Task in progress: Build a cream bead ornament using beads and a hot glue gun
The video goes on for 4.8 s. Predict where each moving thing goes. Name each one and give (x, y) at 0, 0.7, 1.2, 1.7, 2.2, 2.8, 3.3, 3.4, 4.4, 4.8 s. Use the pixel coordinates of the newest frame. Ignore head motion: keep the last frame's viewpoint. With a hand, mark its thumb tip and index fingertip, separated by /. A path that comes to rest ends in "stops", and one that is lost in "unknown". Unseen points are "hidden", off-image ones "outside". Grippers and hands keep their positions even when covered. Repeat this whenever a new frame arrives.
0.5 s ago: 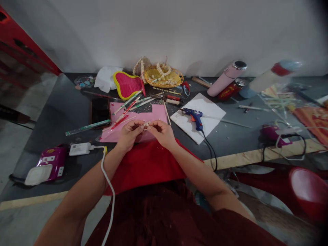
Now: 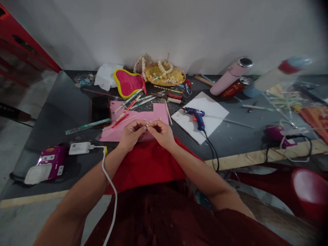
right hand: (149, 128)/(149, 128) (150, 127)/(149, 128) (150, 127)/(150, 128) (151, 127)/(149, 128) (150, 127)/(149, 127) (151, 128)/(149, 128) (151, 128)/(149, 129) (151, 128)/(149, 128) (160, 125)/(157, 123) (156, 129)/(153, 128)

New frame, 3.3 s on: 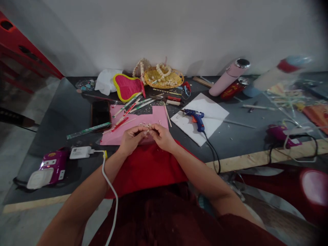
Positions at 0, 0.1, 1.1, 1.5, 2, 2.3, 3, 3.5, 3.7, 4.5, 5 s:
right hand: (150, 131)/(148, 132) (150, 131)/(148, 131) (160, 128)/(156, 126) (156, 132)/(153, 130) (151, 130)/(149, 129) (150, 131)/(148, 130) (149, 132)/(149, 130) (149, 132)/(148, 128) (149, 133)/(148, 130) stops

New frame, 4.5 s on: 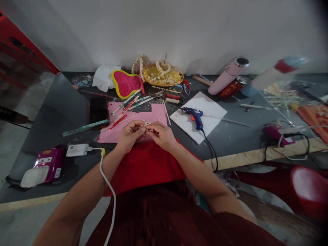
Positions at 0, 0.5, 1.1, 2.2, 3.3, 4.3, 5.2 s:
left hand: (145, 129)/(145, 124) (146, 131)/(148, 130) (147, 133)/(148, 134) (148, 134)/(148, 135) (148, 133)/(149, 131) stops

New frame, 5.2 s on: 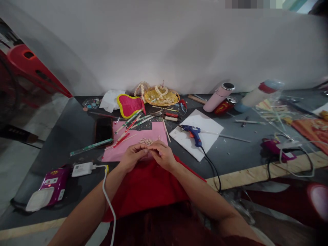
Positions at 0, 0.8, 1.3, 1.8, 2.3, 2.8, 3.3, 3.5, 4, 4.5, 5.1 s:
blue hot glue gun: (194, 132) (194, 132) (194, 132) (194, 132) (194, 132) (194, 132) (194, 132) (194, 132) (194, 132) (204, 128) (167, 142)
small cream bead ornament: (148, 148) (148, 147) (148, 149) (149, 149) (148, 149) (148, 150) (147, 148) (144, 145) (143, 146) (145, 146) (140, 141)
left hand: (148, 151)/(150, 149) (148, 150)/(149, 149) (147, 151)/(148, 151) (147, 150)/(149, 149) (148, 151)/(150, 149) (149, 152)/(150, 152) (148, 151)/(149, 150) (144, 147)/(145, 148) (143, 149)/(142, 147) (145, 148)/(145, 145) (140, 143)/(141, 141)
right hand: (151, 150)/(147, 149) (151, 151)/(147, 147) (151, 151)/(148, 150) (150, 152)/(151, 153) (151, 150)/(147, 148) (152, 151)/(146, 151) (152, 151)/(145, 147) (173, 141)/(171, 136) (193, 137)/(197, 140) (202, 135)/(201, 133) (168, 146)/(163, 148)

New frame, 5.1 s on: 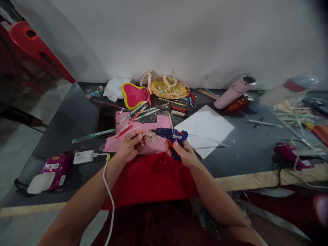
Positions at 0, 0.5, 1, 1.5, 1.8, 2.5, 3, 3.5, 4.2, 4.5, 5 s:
blue hot glue gun: (173, 137) (169, 139) (168, 140) (168, 140) (168, 140) (168, 140) (168, 140) (169, 139) (205, 128) (204, 127) (202, 130)
right hand: (174, 142)/(168, 143) (169, 146)/(165, 144) (169, 146)/(165, 144) (168, 147)/(164, 147) (168, 148)/(165, 148) (167, 148)/(164, 148) (167, 148)/(164, 147) (169, 146)/(165, 147) (206, 123)/(202, 135) (204, 125)/(208, 137) (171, 135)/(169, 132)

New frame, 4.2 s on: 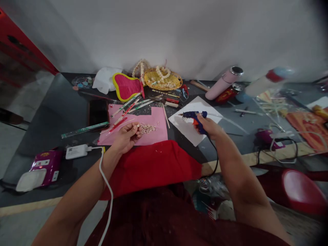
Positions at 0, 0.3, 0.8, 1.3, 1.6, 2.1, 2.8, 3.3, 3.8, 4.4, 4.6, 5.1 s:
small cream bead ornament: (138, 126) (138, 125) (138, 126) (141, 128) (144, 128) (145, 129) (146, 130) (146, 130) (146, 133) stops
left hand: (139, 127)/(139, 126) (138, 127)/(139, 126) (139, 127)/(139, 126) (141, 128)/(142, 128) (144, 130)/(145, 129) (145, 131)/(147, 131) (145, 132)/(147, 131) (145, 132)/(147, 131) (146, 133)/(148, 135) (147, 136)/(147, 136) stops
right hand: (198, 113)/(195, 124) (196, 115)/(199, 126) (166, 125)/(163, 123) (159, 129)/(156, 129) (153, 129)/(151, 129) (148, 132)/(147, 132) (149, 133)/(148, 133) (149, 133)/(147, 133) (148, 135)/(144, 131) (148, 136)/(144, 134) stops

